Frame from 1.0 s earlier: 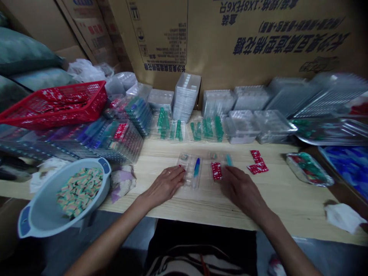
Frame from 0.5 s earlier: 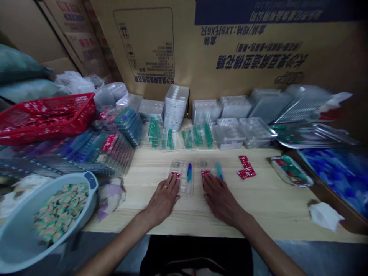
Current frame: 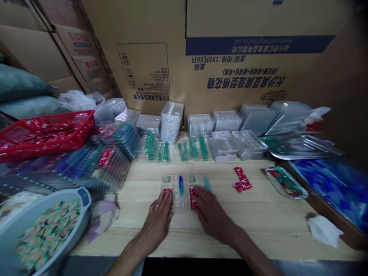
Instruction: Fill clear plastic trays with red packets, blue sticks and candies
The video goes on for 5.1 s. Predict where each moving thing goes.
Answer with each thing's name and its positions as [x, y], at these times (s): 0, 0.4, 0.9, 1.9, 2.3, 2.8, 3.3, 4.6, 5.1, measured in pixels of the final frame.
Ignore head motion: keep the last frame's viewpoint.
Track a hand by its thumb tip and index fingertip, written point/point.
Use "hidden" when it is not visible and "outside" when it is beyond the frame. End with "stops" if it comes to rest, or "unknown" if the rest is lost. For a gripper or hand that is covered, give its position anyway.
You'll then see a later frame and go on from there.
clear plastic tray with blue stick: [200, 190] [200, 190] [200, 190] [200, 190] [200, 190] [198, 198] [197, 197] [202, 196] [201, 193]
red packet: [167, 194] [153, 195] stops
clear lid with green strip: [193, 148] [193, 148] [192, 148] [196, 177] [196, 188] [196, 188] [196, 191] [204, 186] [202, 191]
left hand: [168, 210]/[171, 193] [193, 218]/[195, 199] [192, 214]/[194, 196] [193, 175]/[185, 166] [190, 188]/[189, 179] [193, 191]/[192, 177] [193, 194]/[193, 182] [196, 190]/[186, 174] [206, 207]/[200, 187]
right hand: [201, 207]/[191, 195] [204, 159]/[199, 146] [199, 158]/[194, 156] [213, 182]/[216, 170] [215, 204]/[213, 195] [214, 204]/[212, 194] [213, 200]/[210, 191] [215, 187]/[216, 176] [214, 198]/[213, 186]

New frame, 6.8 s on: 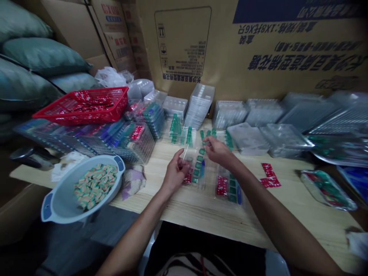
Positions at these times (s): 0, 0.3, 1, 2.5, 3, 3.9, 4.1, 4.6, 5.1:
clear plastic tray with blue stick: [193, 173] [193, 174] [198, 178] [213, 182] [173, 191] [138, 156] [141, 156] [134, 137] [126, 132]
red packet: [188, 176] [188, 176] [188, 176] [204, 185] [157, 204] [135, 144] [141, 150] [138, 134] [129, 129]
clear lid with green strip: [198, 166] [196, 174] [197, 178] [219, 179] [184, 191] [145, 155] [143, 156] [131, 135] [122, 134]
left hand: [192, 165]/[185, 150] [188, 172]/[185, 163] unknown
right hand: [205, 147]/[201, 143] [203, 163]/[199, 157] [202, 168]/[200, 158] unknown

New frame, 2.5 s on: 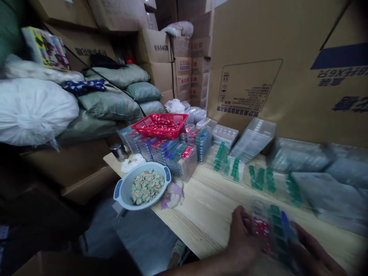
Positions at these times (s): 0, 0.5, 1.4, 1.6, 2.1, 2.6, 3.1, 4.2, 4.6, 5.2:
clear plastic tray with blue stick: [271, 234] [219, 220] [189, 170] [191, 172] [188, 153] [182, 147] [183, 144] stops
red packet: [262, 231] [202, 225] [190, 160] [194, 167] [192, 152] [185, 146] stops
clear lid with green strip: [278, 234] [229, 226] [195, 172] [192, 172] [185, 151] [179, 148] [179, 143] stops
left hand: [272, 242]/[247, 208] [220, 226]/[220, 187] [186, 173]/[178, 166] unknown

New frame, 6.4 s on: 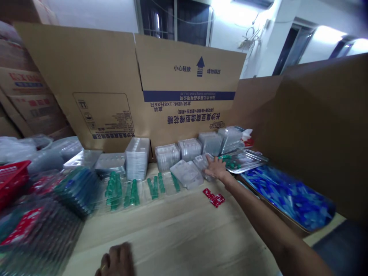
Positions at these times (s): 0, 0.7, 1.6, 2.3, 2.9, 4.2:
clear plastic tray: [204, 164] [175, 202] [158, 243] [161, 245] [148, 263] [146, 242]
clear plastic tray: hidden [177, 200] [164, 239] [171, 240] [169, 239] [177, 236]
clear plastic tray: hidden [177, 200] [165, 238] [173, 239] [178, 232] [200, 223]
right hand: [205, 170]/[209, 156] [186, 209]/[179, 193] [168, 256]/[169, 228] [177, 270]/[179, 228] [180, 253]/[175, 228] [203, 235]/[198, 217]

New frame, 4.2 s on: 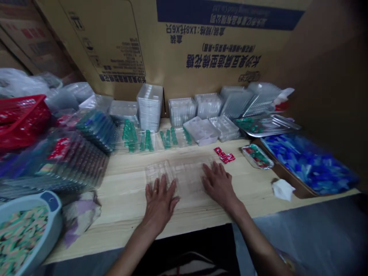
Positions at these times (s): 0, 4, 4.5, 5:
red packet: [228, 158] [224, 173] [209, 180] [202, 170]
red packet: hidden [89, 159] [154, 183] [151, 177]
left hand: [175, 198]/[176, 182] [96, 152]/[91, 147] [152, 186]/[152, 178] [160, 201]/[157, 182]
right hand: [207, 179]/[205, 166] [223, 162]/[218, 159] [215, 175]/[210, 167] [201, 187]/[200, 169]

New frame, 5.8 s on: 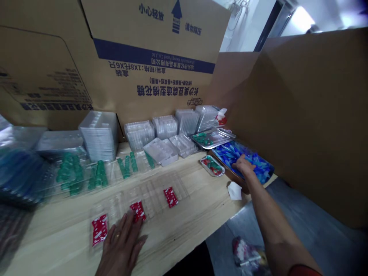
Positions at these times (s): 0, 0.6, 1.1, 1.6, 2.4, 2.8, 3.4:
blue stick: hidden hidden [177, 194] [108, 216] [110, 213] [112, 221] [112, 221]
blue stick: hidden hidden [170, 183] [144, 193] [138, 205] stops
blue stick: hidden hidden [183, 169] [159, 181] [159, 180] [182, 174] [176, 183]
left hand: [136, 239]/[141, 221] [125, 242]/[131, 225] [154, 227]/[153, 211] [109, 230]/[106, 215] [118, 221]/[121, 221] [166, 225]/[161, 202] [173, 224]/[169, 200]

